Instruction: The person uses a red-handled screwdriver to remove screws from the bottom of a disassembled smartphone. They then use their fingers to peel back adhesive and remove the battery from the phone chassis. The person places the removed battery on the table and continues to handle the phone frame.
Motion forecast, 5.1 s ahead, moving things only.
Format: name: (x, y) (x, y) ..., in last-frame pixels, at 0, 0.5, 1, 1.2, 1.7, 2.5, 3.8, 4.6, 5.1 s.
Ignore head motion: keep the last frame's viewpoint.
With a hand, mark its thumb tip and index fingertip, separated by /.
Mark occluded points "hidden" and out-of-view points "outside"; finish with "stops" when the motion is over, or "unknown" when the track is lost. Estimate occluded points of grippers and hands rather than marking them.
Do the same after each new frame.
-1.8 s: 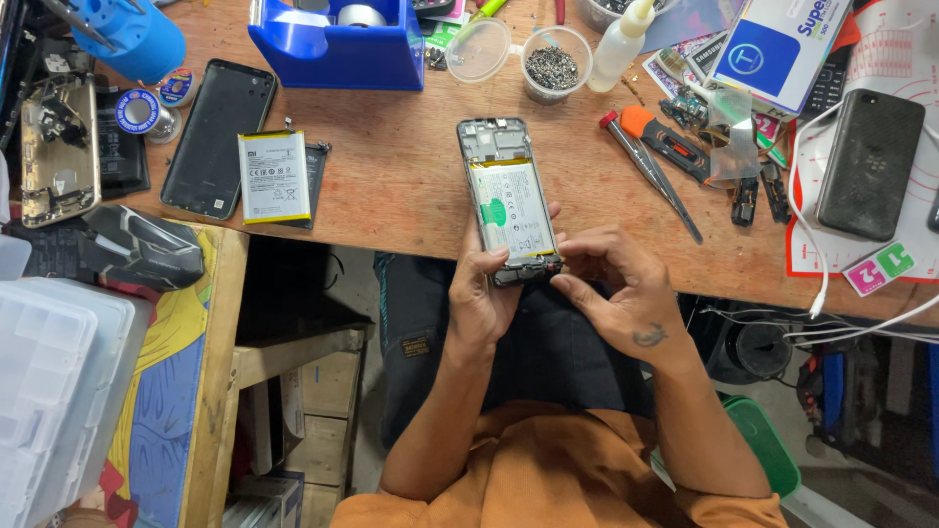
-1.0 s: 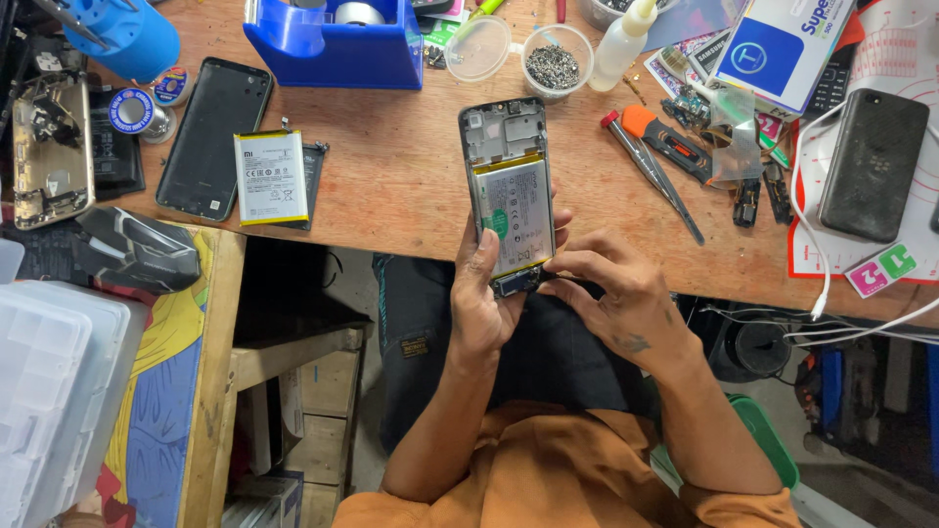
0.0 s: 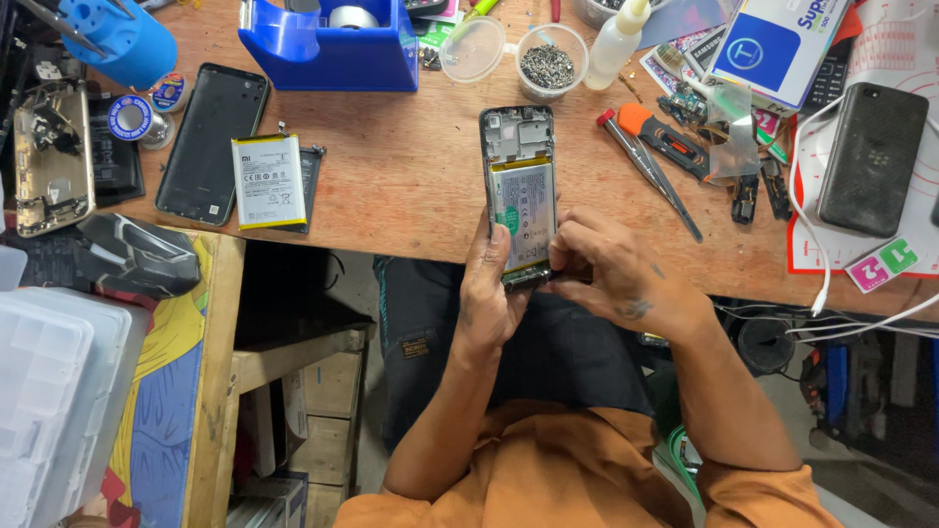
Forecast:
smartphone chassis: (519, 197) (516, 197) (512, 200) (505, 200) (483, 201) (492, 207) (492, 212) (505, 215) (495, 217)
black speaker module: (527, 276) (528, 279) (523, 296) (536, 311) (594, 211) stops
battery with green pull tab: (522, 216) (520, 216) (516, 216) (510, 213) (489, 214) (503, 226) (502, 230) (510, 232) (501, 229)
left hand: (497, 226)/(521, 187) (491, 224)/(523, 186) (485, 224)/(518, 181) (468, 223)/(512, 181) (448, 225)/(483, 179) (506, 268)/(496, 202) (505, 270)/(493, 204) (492, 253)/(510, 204) (487, 250)/(503, 201)
right hand: (552, 290)/(564, 262) (549, 292)/(565, 271) (545, 309)/(550, 289) (556, 310)/(558, 295) (615, 229)/(619, 213) (560, 274)/(578, 254) (557, 271)/(578, 256) (540, 287)/(553, 273) (542, 279)/(548, 269)

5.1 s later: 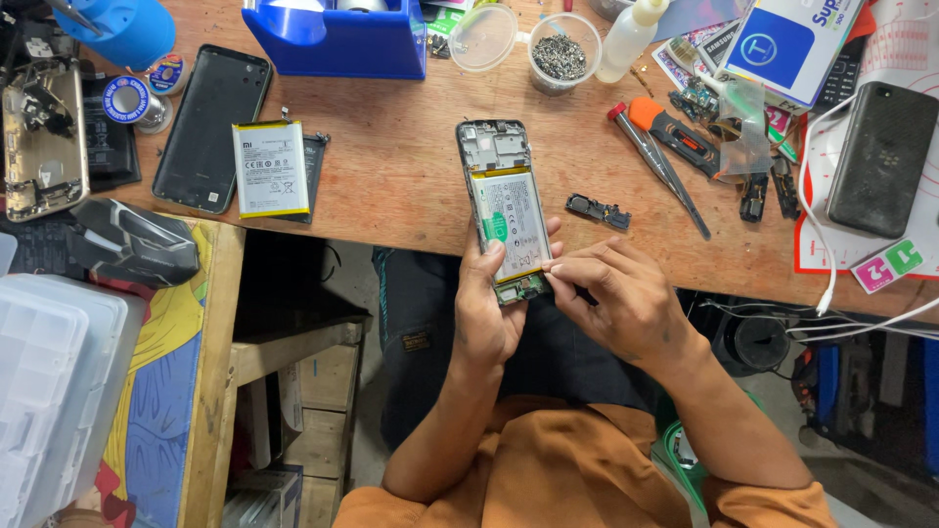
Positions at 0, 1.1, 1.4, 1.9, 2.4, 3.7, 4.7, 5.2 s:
smartphone chassis: (503, 211) (499, 213) (495, 209) (494, 195) (492, 194) (504, 190) (501, 212) (535, 227)
small green circuit board: (522, 287) (560, 266) (617, 227) (732, 144) (702, 117) hidden hidden hidden
battery with green pull tab: (509, 224) (502, 227) (499, 222) (499, 210) (496, 209) (507, 205) (505, 232) (525, 250)
left hand: (495, 245)/(511, 195) (482, 237)/(509, 199) (476, 236)/(502, 191) (475, 221)/(491, 173) (474, 218)/(489, 171) (461, 213)/(517, 186) (461, 235)/(502, 204) (477, 219)/(542, 228)
right hand: (551, 276)/(559, 266) (574, 258)/(566, 253) (627, 229)/(626, 211) (739, 153)/(748, 152) (714, 119)/(717, 112) (544, 266)/(556, 236) (514, 238)/(526, 234) (517, 261)/(511, 231)

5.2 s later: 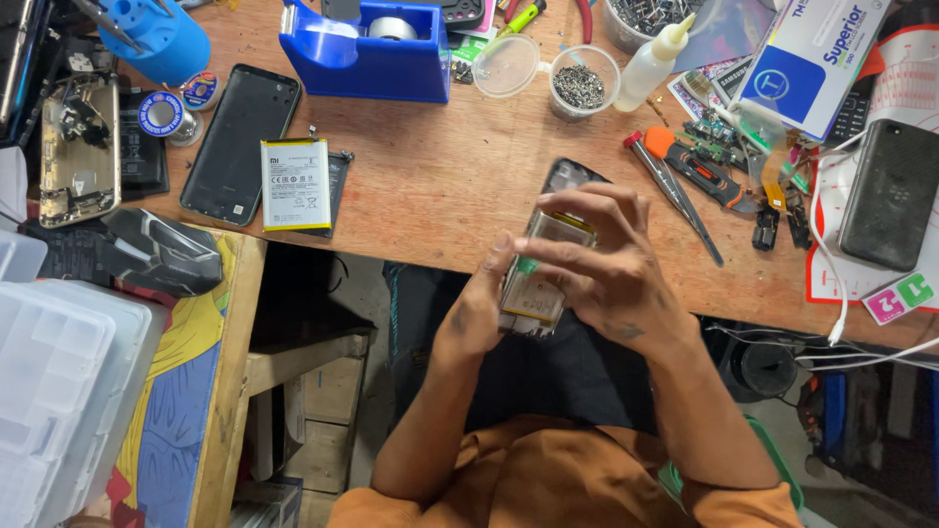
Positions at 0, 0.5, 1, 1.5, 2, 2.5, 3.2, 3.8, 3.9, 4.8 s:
smartphone chassis: (553, 246) (552, 247) (541, 249) (525, 244) (510, 248) (516, 245) (515, 250) (523, 248) stops
battery with green pull tab: (543, 268) (544, 247) (537, 248) (523, 242) (511, 244) (517, 236) (515, 241) (523, 239) (526, 238) (532, 244)
left hand: (496, 236)/(558, 247) (556, 276)/(552, 249) (537, 249)/(545, 245) (504, 231)/(534, 184) (502, 217)/(512, 177) (470, 205)/(517, 179) (500, 195)/(530, 185) (499, 196)/(537, 181) (507, 193)/(539, 179) (470, 196)/(549, 187)
right hand: (536, 279)/(532, 250) (560, 210)/(575, 212) (570, 211)/(585, 212) (561, 208)/(559, 209) (541, 215)/(554, 212) (537, 234)/(557, 218) (563, 215)/(569, 230) (539, 254)/(585, 236) (546, 237)/(581, 228) (562, 237)/(580, 247)

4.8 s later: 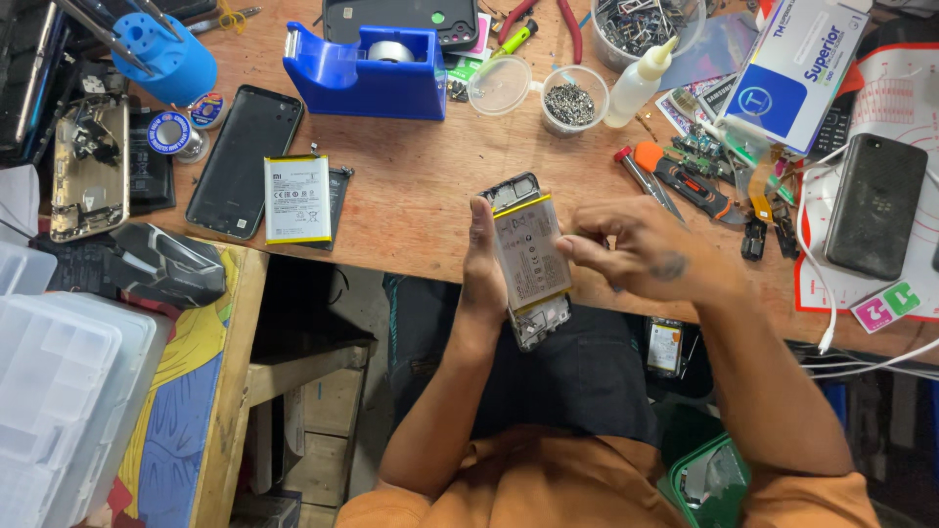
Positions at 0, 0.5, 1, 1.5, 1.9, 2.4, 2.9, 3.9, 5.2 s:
smartphone chassis: (525, 261) (521, 261) (524, 260) (521, 254) (493, 283) (388, 314) (402, 299) (489, 252) (513, 240)
battery with green pull tab: (531, 252) (534, 258) (534, 259) (531, 255) (590, 187) (369, 211) (313, 198) stops
translucent adhesive film: hidden hidden hidden hidden (493, 280) (381, 308) (396, 295) (485, 248) (519, 251)
long orange flex cable: hidden hidden hidden hidden (482, 293) (376, 322) (388, 308) (472, 259) (532, 244)
left hand: (469, 206)/(547, 197) (454, 211)/(530, 191) (458, 219)/(527, 198) (461, 225)/(523, 206) (401, 278)/(481, 218) (280, 324)/(351, 254) (305, 301)/(364, 237) (389, 228)/(473, 182) (459, 216)/(537, 204)
right hand: (560, 245)/(578, 255) (535, 270)/(565, 206) (529, 265)/(564, 202) (522, 260)/(539, 215) (580, 197)/(626, 143) (358, 192)/(355, 154) (301, 130)/(289, 106) (755, 330)/(879, 273) (551, 203)/(559, 193)

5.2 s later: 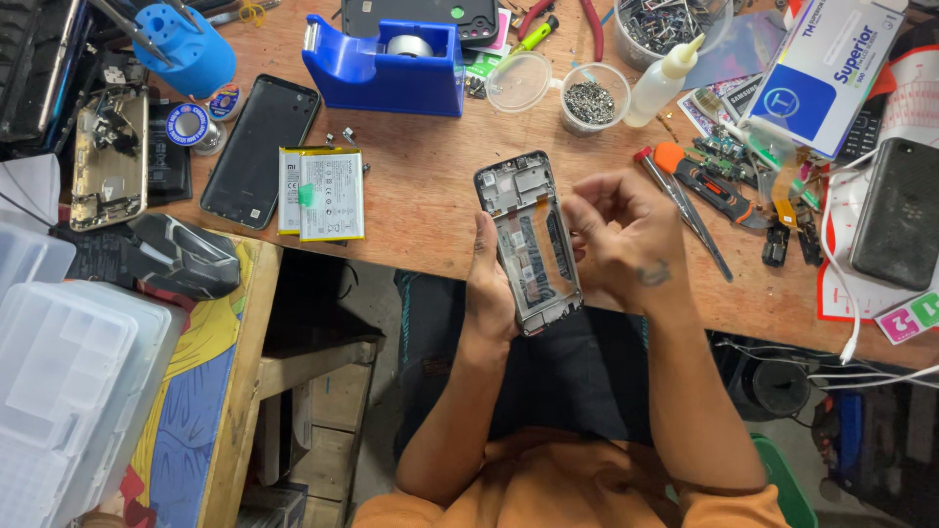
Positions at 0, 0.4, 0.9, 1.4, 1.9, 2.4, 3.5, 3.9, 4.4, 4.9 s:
smartphone chassis: (528, 242) (519, 242) (511, 238) (517, 243) (514, 239) (515, 237) (515, 238) (520, 238) (517, 238) (559, 231)
translucent adhesive film: (534, 254) (524, 253) (520, 246) (520, 264) (516, 264) (526, 253) (549, 282) (556, 297) (609, 289) (850, 476)
long orange flex cable: (547, 246) (538, 244) (532, 232) (535, 236) (534, 240) hidden (532, 240) (536, 241) (534, 243) (582, 239)
left hand: (475, 217)/(553, 207) (472, 224)/(526, 198) (459, 213)/(506, 191) (463, 217)/(521, 200) (458, 221)/(541, 211) (467, 224)/(517, 202) (459, 213)/(541, 211) (469, 205)/(541, 205) (462, 208)/(543, 208) (512, 200)/(577, 193)
right hand: (568, 206)/(576, 196) (549, 211)/(559, 207) (534, 231)/(544, 233) (535, 279)/(542, 279) (539, 275)/(554, 268) (522, 266)/(541, 223) (555, 274)/(555, 272) (573, 298)/(575, 298) (606, 287)/(622, 267) (871, 478)/(889, 473)

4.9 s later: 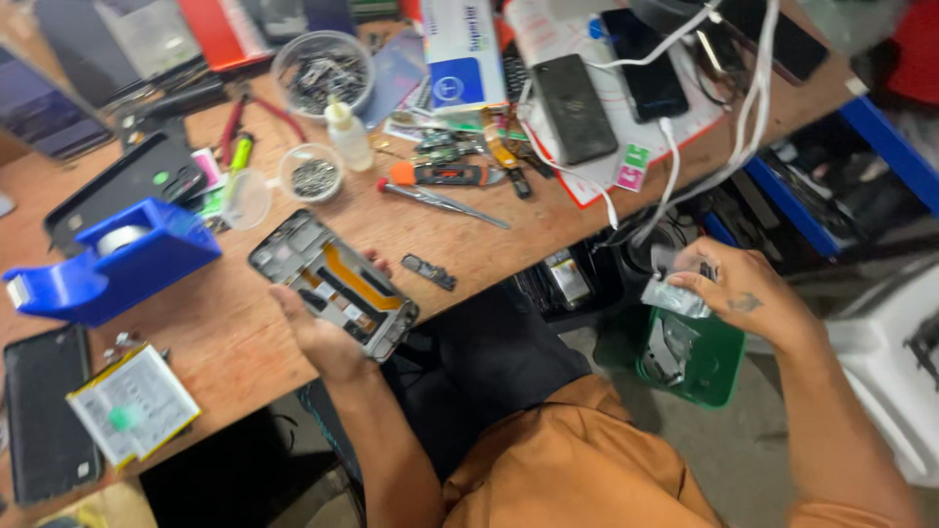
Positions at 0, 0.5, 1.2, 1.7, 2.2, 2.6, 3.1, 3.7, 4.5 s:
smartphone chassis: (333, 285) (338, 283) (334, 304) (322, 304) (319, 303) (310, 304) (300, 313) stops
translucent adhesive film: (675, 293) (664, 342) hidden hidden hidden hidden hidden hidden hidden
long orange flex cable: (357, 277) (362, 279) (349, 304) (337, 302) (326, 304) (328, 298) (395, 254) (456, 119) (463, 134)
left hand: (266, 293)/(330, 246) (274, 288)/(334, 242) (277, 309)/(314, 276) (263, 308)/(298, 276) (260, 306)/(281, 274) (250, 307)/(310, 267) (238, 323)/(297, 272) stops
right hand: (683, 285)/(692, 273) (654, 350)/(657, 343) (283, 290)/(254, 276) (284, 273)/(262, 256) (308, 263)/(288, 262) (328, 255)/(329, 254) (395, 197)/(403, 192) (443, 69)/(455, 65) (461, 105)/(454, 95)

